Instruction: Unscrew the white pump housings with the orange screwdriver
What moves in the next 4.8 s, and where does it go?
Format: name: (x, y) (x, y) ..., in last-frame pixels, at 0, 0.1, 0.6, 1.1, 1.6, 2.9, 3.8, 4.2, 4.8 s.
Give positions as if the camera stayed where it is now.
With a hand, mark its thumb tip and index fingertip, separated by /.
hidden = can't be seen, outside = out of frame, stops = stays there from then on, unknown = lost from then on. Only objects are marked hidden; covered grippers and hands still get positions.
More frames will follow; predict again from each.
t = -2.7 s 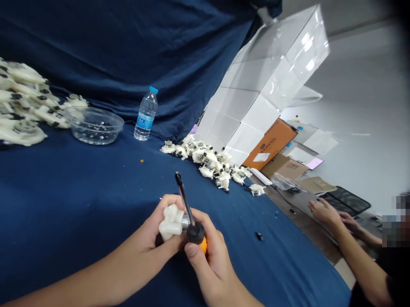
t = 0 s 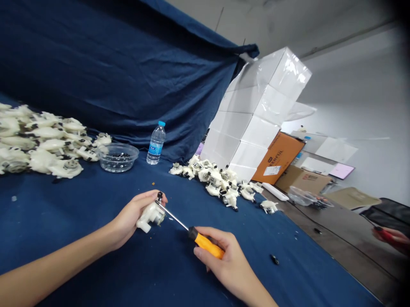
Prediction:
orange and black screwdriver: (193, 233) (194, 232) (195, 232) (196, 233) (197, 232) (193, 242) (194, 245) (193, 246) (194, 249)
white pump housing with metal motor: (152, 215) (150, 216) (149, 217) (149, 217) (149, 217) (149, 219) (147, 223) stops
left hand: (163, 194)/(167, 199) (161, 194)/(164, 198) (160, 195)/(159, 195) (160, 196)/(159, 197) (159, 195)/(160, 199) (157, 194)/(158, 201) (157, 197)/(160, 205) (156, 197)/(159, 206) (156, 199)/(159, 209)
right hand: (194, 247)/(194, 231) (195, 246)/(194, 231) (198, 245)/(198, 230) (197, 246)/(198, 231) (198, 245)/(197, 231) (201, 239)/(187, 256) (204, 241)/(189, 262) (199, 240)/(189, 264) (203, 241)/(190, 267)

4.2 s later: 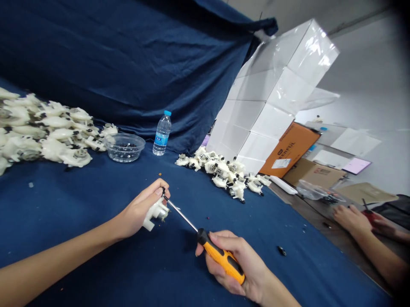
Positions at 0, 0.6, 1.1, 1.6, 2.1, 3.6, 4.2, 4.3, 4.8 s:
orange and black screwdriver: (202, 236) (203, 239) (203, 224) (203, 228) (204, 228) (204, 228) (206, 227) (206, 228) (206, 232)
right hand: (209, 231)/(198, 253) (212, 232)/(199, 255) (211, 231)/(205, 221) (209, 229)/(203, 247) (205, 236)/(210, 252) (208, 243)/(204, 226) (216, 231)/(208, 224) (215, 230)/(209, 233) (210, 234)/(207, 252)

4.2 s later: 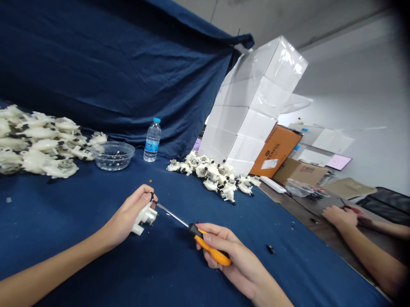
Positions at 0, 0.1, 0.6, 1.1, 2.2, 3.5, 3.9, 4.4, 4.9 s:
orange and black screwdriver: (193, 229) (193, 230) (193, 235) (195, 230) (195, 230) (196, 228) (184, 241) stops
white pump housing with metal motor: (145, 217) (145, 218) (146, 220) (147, 218) (146, 218) (141, 199) (144, 209) stops
left hand: (154, 192)/(154, 195) (153, 192)/(154, 196) (154, 194)/(157, 202) (153, 192)/(155, 199) (155, 194)/(156, 198) (146, 181)/(151, 179) (150, 195)/(159, 188) (149, 198)/(155, 195) (157, 193)/(156, 197)
right hand: (202, 232)/(195, 227) (201, 232)/(196, 235) (196, 237)/(194, 255) (199, 239)/(195, 228) (199, 240)/(198, 249) (199, 236)/(197, 234) (190, 251)/(187, 247) (189, 252)/(186, 245) (190, 253)/(189, 261)

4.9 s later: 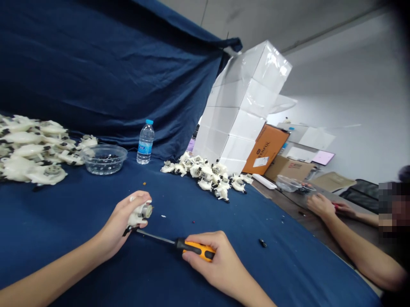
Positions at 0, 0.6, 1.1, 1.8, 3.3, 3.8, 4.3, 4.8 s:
orange and black screwdriver: (180, 244) (184, 251) (178, 250) (180, 249) (213, 207) (209, 211) (214, 210) (205, 218)
white pump housing with metal motor: (139, 214) (146, 216) (142, 216) (141, 214) (157, 237) outside (182, 225) (161, 197)
left hand: (151, 196)/(151, 199) (153, 203)/(154, 203) (150, 206)/(152, 204) (149, 204)/(152, 203) (167, 218)/(167, 209) (265, 291)/(247, 259) (195, 218)/(187, 204) (168, 187)/(166, 183)
right hand: (185, 253)/(184, 261) (189, 250)/(190, 263) (188, 261)/(180, 247) (187, 260)/(184, 259) (218, 209)/(212, 209) (214, 214)/(209, 211) (221, 211)/(214, 212) (214, 220)/(207, 220)

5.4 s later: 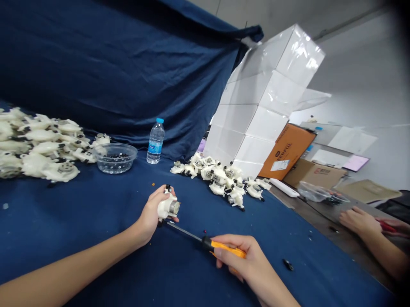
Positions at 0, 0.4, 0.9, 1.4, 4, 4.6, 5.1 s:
orange and black screwdriver: (206, 243) (207, 243) (207, 243) (207, 244) (243, 232) (283, 219) (284, 222)
right hand: (213, 245)/(208, 242) (213, 245)/(207, 243) (212, 245)/(209, 244) (215, 244)/(209, 246) (251, 232)/(244, 230) (288, 224)/(274, 217) (297, 225)/(275, 224)

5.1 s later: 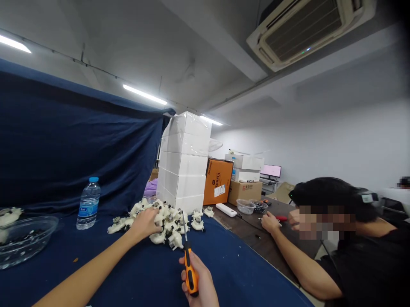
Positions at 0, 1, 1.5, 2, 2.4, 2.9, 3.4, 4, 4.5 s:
orange and black screwdriver: (187, 248) (126, 260) (116, 272) (114, 273) (102, 290) (103, 290) (100, 304) (100, 298) (104, 296)
white pump housing with metal motor: (158, 219) (70, 284) (60, 296) (52, 291) (47, 292) (47, 293) (35, 306) (37, 304) (39, 303)
left hand: (164, 217)/(161, 213) (75, 284)/(89, 258) (75, 266)/(85, 262) (69, 260)/(77, 260) (63, 261)/(73, 256) (63, 261)/(72, 259) (60, 265)/(64, 275) (64, 264)/(59, 276) (62, 263)/(58, 275)
right hand: (190, 248)/(186, 252) (126, 260)/(124, 267) (118, 272)/(115, 276) (117, 275)/(115, 276) (102, 295)/(109, 287) (102, 293)/(105, 291) (107, 291)/outside outside/(103, 299) outside/(104, 303)

